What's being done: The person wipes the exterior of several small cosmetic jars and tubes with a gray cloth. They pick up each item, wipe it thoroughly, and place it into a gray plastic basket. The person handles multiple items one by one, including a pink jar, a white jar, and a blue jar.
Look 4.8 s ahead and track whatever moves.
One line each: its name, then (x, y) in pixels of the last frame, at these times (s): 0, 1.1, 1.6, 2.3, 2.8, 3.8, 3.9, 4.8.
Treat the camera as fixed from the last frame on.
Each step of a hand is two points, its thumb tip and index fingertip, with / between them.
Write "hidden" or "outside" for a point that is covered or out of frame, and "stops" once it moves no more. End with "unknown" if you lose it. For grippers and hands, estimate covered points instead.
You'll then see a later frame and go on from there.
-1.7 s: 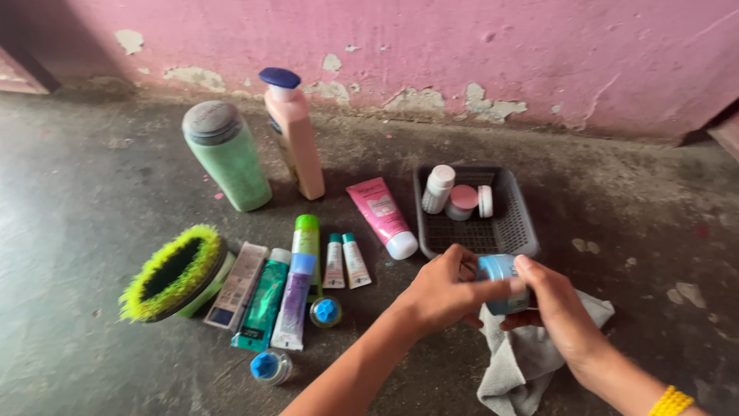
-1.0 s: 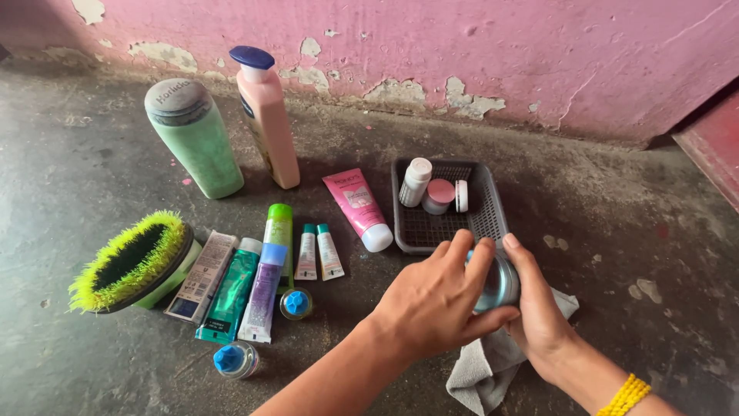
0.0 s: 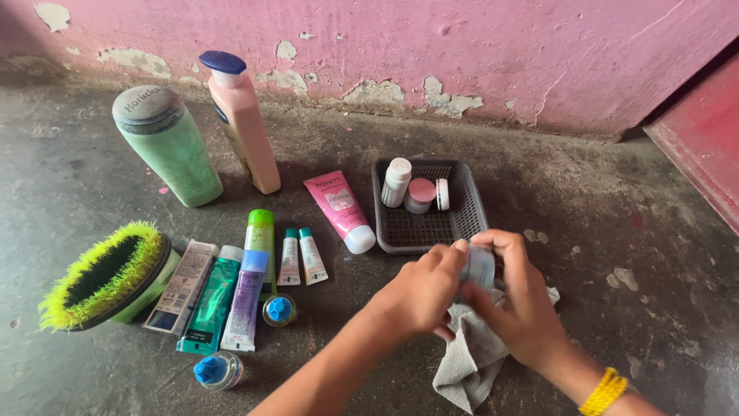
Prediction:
small blue jar: (477, 270) (470, 269) (474, 257) (490, 257) (470, 267) (403, 306) (401, 308) (414, 289)
gray cloth: (476, 347) (476, 347) (476, 347) (476, 347) (476, 347) (476, 347) (483, 324) (464, 342)
left hand: (458, 242)/(462, 267) (481, 282)/(458, 236) (479, 284)/(461, 215) (507, 301)/(476, 235) (482, 306)/(460, 236) (416, 336)/(394, 284) (415, 337)/(394, 285) (425, 316)/(400, 269)
right hand: (463, 284)/(476, 244) (472, 302)/(473, 244) (476, 283)/(469, 233) (517, 237)/(490, 245) (485, 236)/(466, 253) (525, 295)/(542, 266) (537, 302)/(554, 272) (439, 267)/(434, 261)

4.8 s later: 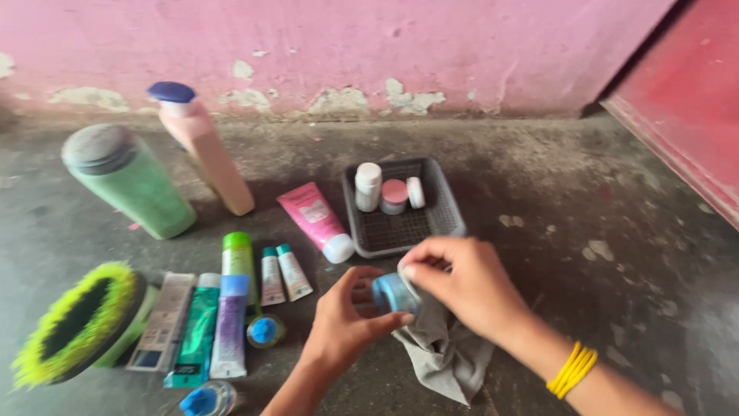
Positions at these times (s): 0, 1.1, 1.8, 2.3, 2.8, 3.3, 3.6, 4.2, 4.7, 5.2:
small blue jar: (395, 295) (390, 294) (394, 309) (330, 290) (345, 295) (347, 298) (356, 300) (354, 302) (364, 305) (372, 307)
gray cloth: (445, 341) (454, 349) (449, 359) (452, 316) (452, 319) (450, 324) (442, 319) (470, 307) (471, 295) (490, 293)
left hand: (408, 320)/(380, 276) (358, 258)/(414, 293) (368, 265)/(408, 328) (300, 268)/(351, 294) (318, 275)/(362, 304) (321, 275)/(365, 312) (331, 276)/(373, 309) (330, 281)/(368, 314) (338, 285)/(371, 310) (346, 287)/(386, 304)
right hand: (414, 270)/(409, 264) (417, 260)/(412, 254) (401, 282)/(397, 276) (515, 240)/(510, 236) (491, 271)/(489, 268) (469, 318)/(474, 320) (454, 337)/(442, 315) (566, 285)/(564, 270) (412, 304)/(404, 269) (518, 262)/(512, 254)

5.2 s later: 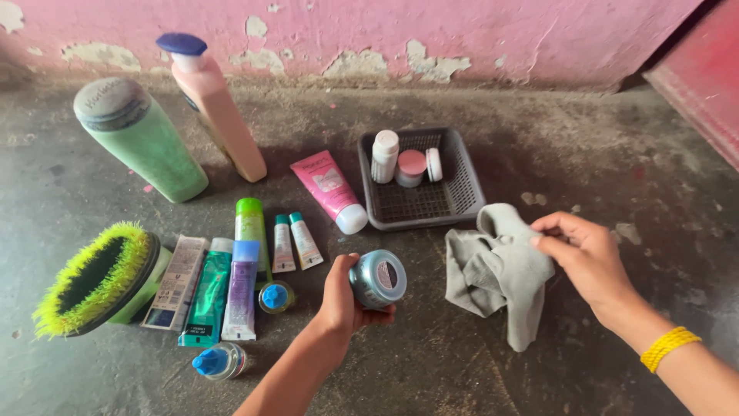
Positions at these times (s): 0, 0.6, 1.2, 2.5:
small blue jar: (378, 278) (400, 272) (407, 272) (453, 234)
gray cloth: (500, 272) (478, 263) (424, 319) (500, 262)
left hand: (352, 257)/(391, 276) (372, 240)/(422, 270) (381, 237)/(423, 272) (427, 212)/(460, 234)
right hand: (534, 241)/(529, 232) (514, 234)/(511, 236) (431, 273)/(431, 262) (518, 234)/(518, 226)

